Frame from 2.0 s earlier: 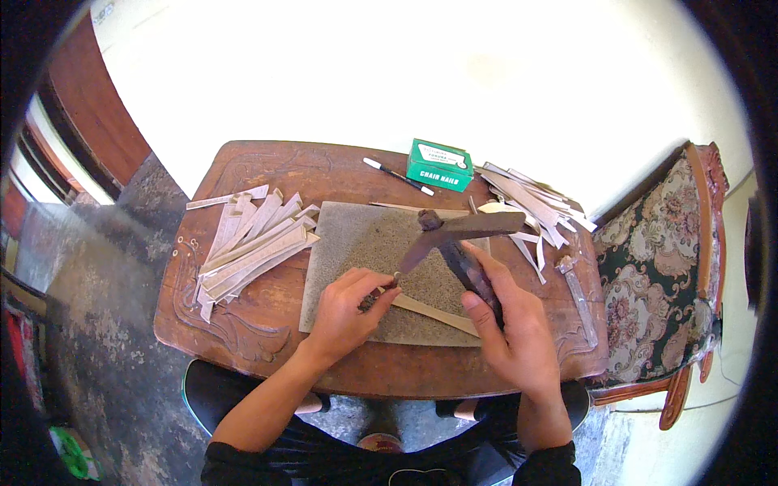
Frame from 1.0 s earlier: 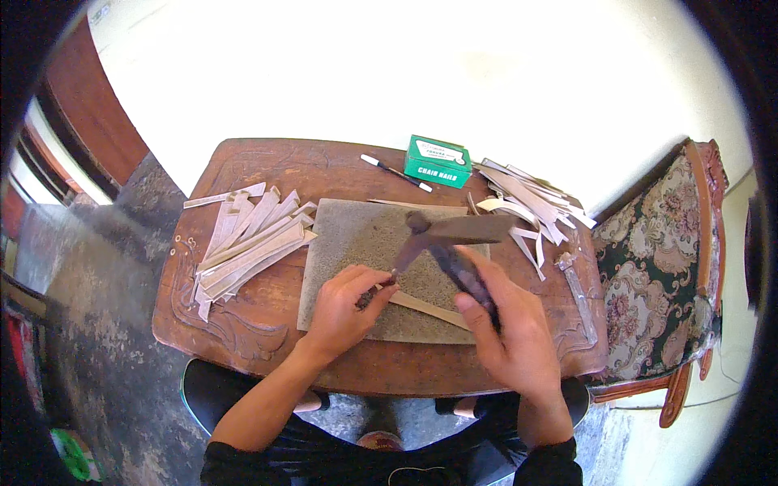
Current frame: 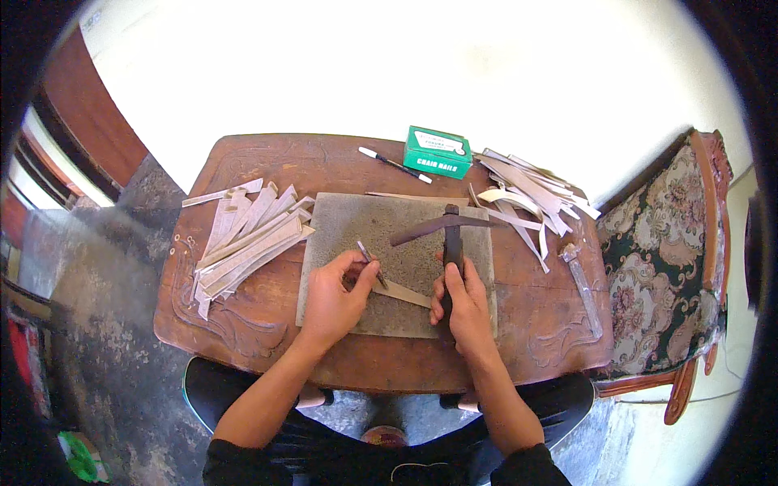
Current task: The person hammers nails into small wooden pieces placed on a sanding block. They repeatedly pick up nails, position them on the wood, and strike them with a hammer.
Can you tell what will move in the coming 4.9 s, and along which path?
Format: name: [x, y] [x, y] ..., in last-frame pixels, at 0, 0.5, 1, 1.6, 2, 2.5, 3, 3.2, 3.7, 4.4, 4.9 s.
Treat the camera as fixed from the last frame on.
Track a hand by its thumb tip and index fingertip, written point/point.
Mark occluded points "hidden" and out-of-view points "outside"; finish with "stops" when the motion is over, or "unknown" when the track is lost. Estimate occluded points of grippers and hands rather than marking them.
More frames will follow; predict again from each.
dark metal hammer: [452, 243] [448, 244] [447, 243] [458, 241] [474, 229] [467, 232] [468, 236] [453, 242] stops
thin metal punch: [371, 261] [374, 265] [380, 266] [402, 275] [402, 274] [401, 273] [397, 274] [397, 277] [395, 278] [380, 267] [383, 267]
left hand: [375, 266]/[372, 267] [378, 267]/[375, 267] [386, 275]/[377, 273] [403, 288]/[397, 276] [402, 288]/[396, 275] [402, 288]/[396, 276] [401, 287]/[394, 276] [401, 287]/[394, 276] [400, 287]/[394, 276] [384, 270]/[378, 277] [391, 277]/[383, 277]
right hand: [448, 264]/[435, 258] [446, 266]/[433, 259] [446, 266]/[432, 260] [461, 271]/[452, 265] [484, 285]/[490, 227] [476, 292]/[481, 231] [479, 294]/[487, 234] [473, 292]/[479, 236] [467, 290]/[470, 240] [450, 267]/[438, 258] [449, 267]/[437, 258]

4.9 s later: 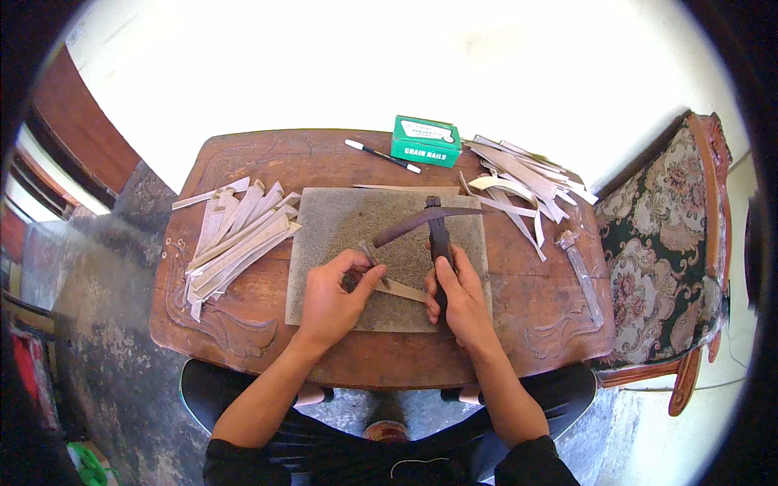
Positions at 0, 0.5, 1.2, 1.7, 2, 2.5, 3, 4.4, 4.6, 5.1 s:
dark metal hammer: [438, 234] [444, 232] [458, 227] [446, 232] [452, 224] [457, 232] [452, 220] [446, 235] [445, 234] [481, 224]
thin metal punch: [372, 261] [388, 265] [396, 270] [393, 269] [394, 267] [394, 268] [393, 269] [382, 264] [392, 262] [403, 269]
left hand: [381, 271]/[373, 271] [393, 280]/[383, 272] [397, 284]/[389, 275] [396, 283]/[387, 272] [396, 283]/[387, 272] [397, 283]/[388, 273] [396, 283]/[386, 271] [389, 276]/[379, 272] [397, 279]/[386, 271] [405, 284]/[395, 277]

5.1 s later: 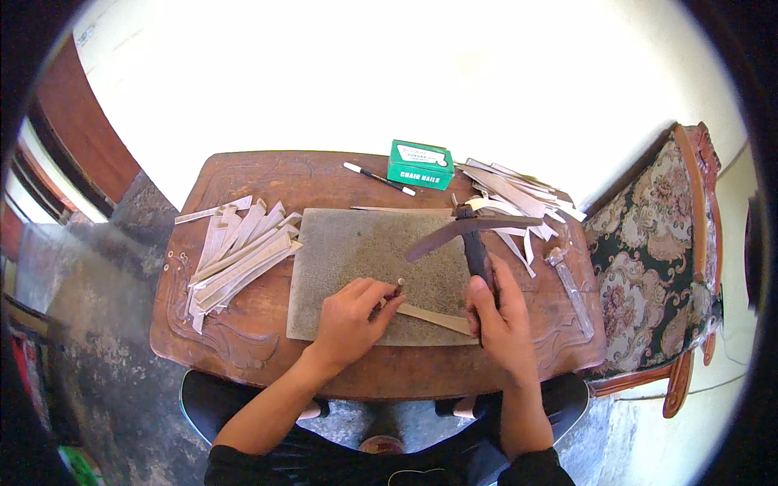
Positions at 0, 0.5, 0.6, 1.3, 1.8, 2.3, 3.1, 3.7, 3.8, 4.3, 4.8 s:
dark metal hammer: [472, 243] [455, 248] [445, 252] [462, 253] [448, 256] [448, 256] [449, 257] [471, 252] stops
thin metal punch: [399, 287] [399, 287] [399, 288] [399, 288] [383, 276] [383, 282] [391, 280] [405, 288] stops
left hand: [400, 300]/[391, 294] [401, 301]/[393, 293] [402, 301]/[394, 293] [400, 301]/[391, 293] [390, 289]/[381, 289] [388, 289]/[381, 290] [396, 297]/[387, 291] [406, 302]/[399, 293] stops
right hand: [472, 283]/[473, 259] [467, 304]/[474, 244] [465, 304]/[471, 246] [469, 307]/[479, 251] [450, 279]/[437, 274] [447, 280]/[434, 271] [448, 279]/[435, 271] [483, 301]/[490, 254] [482, 303]/[490, 249] [475, 307]/[479, 252] [477, 304]/[485, 249]

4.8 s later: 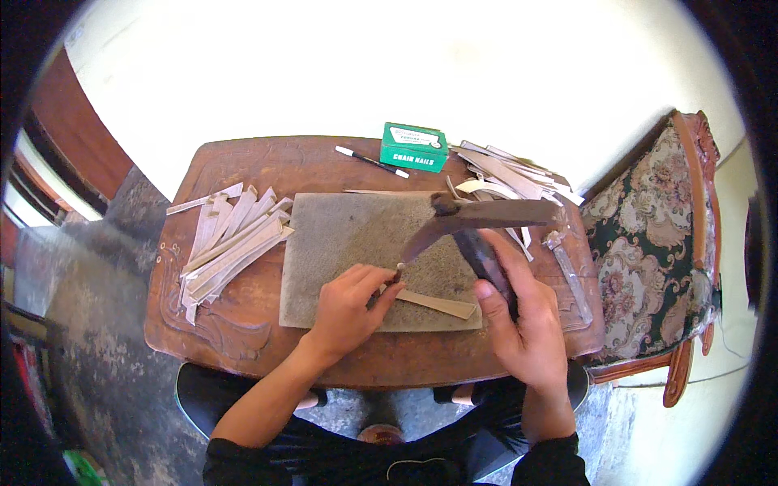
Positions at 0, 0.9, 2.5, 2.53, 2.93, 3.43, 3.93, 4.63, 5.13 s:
dark metal hammer: [466, 233] [452, 240] [481, 223] [479, 224] [468, 243] [463, 244] [458, 234] [447, 240] [447, 239]
thin metal punch: [397, 273] [378, 266] [404, 276] [403, 276] [404, 280] [406, 277] [390, 267] [393, 275] [402, 277]
left hand: [399, 287]/[391, 279] [384, 272]/[378, 271] [406, 291]/[398, 282] [406, 291]/[398, 282] [407, 293]/[399, 284] [407, 289]/[401, 282] [400, 283]/[389, 280] [399, 284]/[393, 279] [405, 291]/[403, 281]
right hand: [474, 288]/[481, 229] [452, 261]/[438, 257] [484, 265]/[489, 227] [487, 266]/[495, 221] [479, 300]/[488, 241] [478, 296]/[484, 240] [461, 257]/[445, 256] [450, 260]/[437, 264] [448, 261]/[437, 264]

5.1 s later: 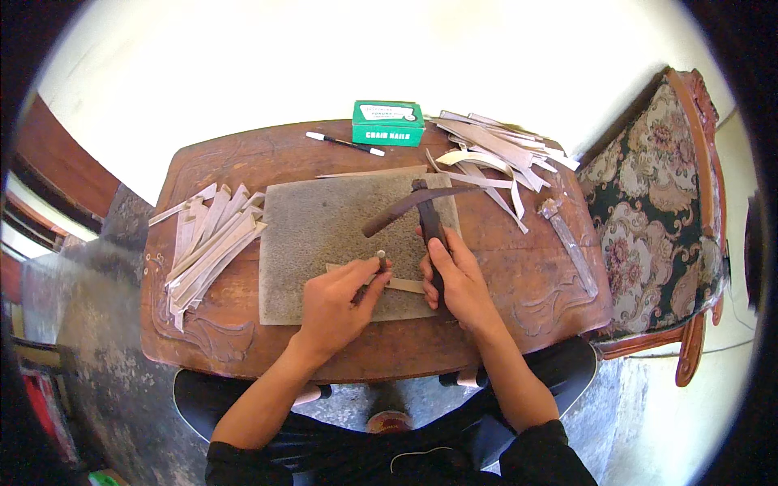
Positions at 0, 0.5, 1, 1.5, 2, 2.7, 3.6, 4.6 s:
dark metal hammer: [428, 217] [465, 200] [433, 227] [435, 231] [442, 215] [438, 219] [466, 197] [460, 234]
thin metal punch: [382, 262] [391, 262] [389, 269] [388, 267] [373, 257] [377, 260] [398, 267] [399, 266]
left hand: [386, 278]/[383, 267] [389, 279]/[385, 268] [389, 279]/[386, 266] [389, 278]/[385, 268] [378, 264]/[374, 262] [382, 267]/[376, 262] [401, 282]/[391, 269] [402, 282]/[392, 269]
right hand: [431, 240]/[421, 245] [469, 246]/[467, 223] [463, 282]/[463, 217] [459, 282]/[462, 227] [443, 239]/[432, 233] [441, 239]/[430, 230] [471, 244]/[471, 216] [473, 291]/[484, 240]

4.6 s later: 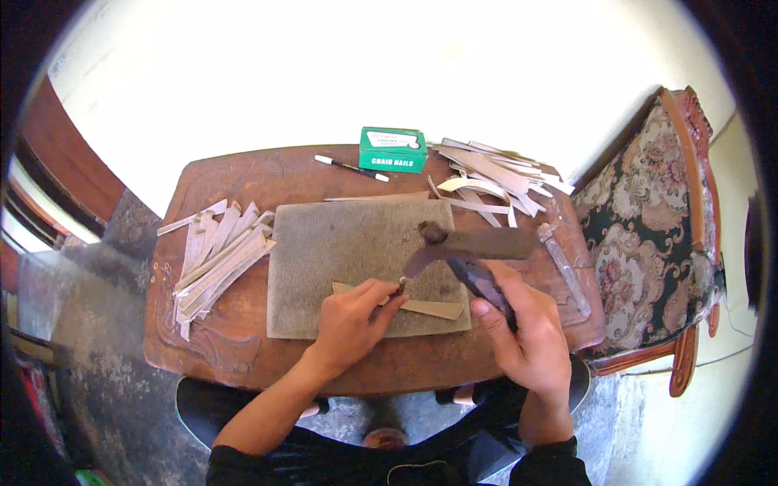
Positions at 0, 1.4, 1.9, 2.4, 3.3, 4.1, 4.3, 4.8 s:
dark metal hammer: [458, 258] [435, 240] [432, 240] [433, 240] [469, 242] [453, 256] [464, 253] [441, 242]
left hand: [403, 301]/[394, 290] [390, 288]/[385, 286] [391, 290]/[385, 288] [408, 302]/[403, 292] [409, 303]/[403, 292] [408, 302]/[402, 291] [408, 302]/[402, 291] [400, 293]/[390, 290]
right hand: [469, 310]/[480, 263] [440, 263]/[429, 257] [437, 263]/[425, 257] [437, 263]/[425, 255] [488, 290]/[490, 238] [477, 304]/[474, 252] [478, 306]/[478, 254] [446, 263]/[434, 258]

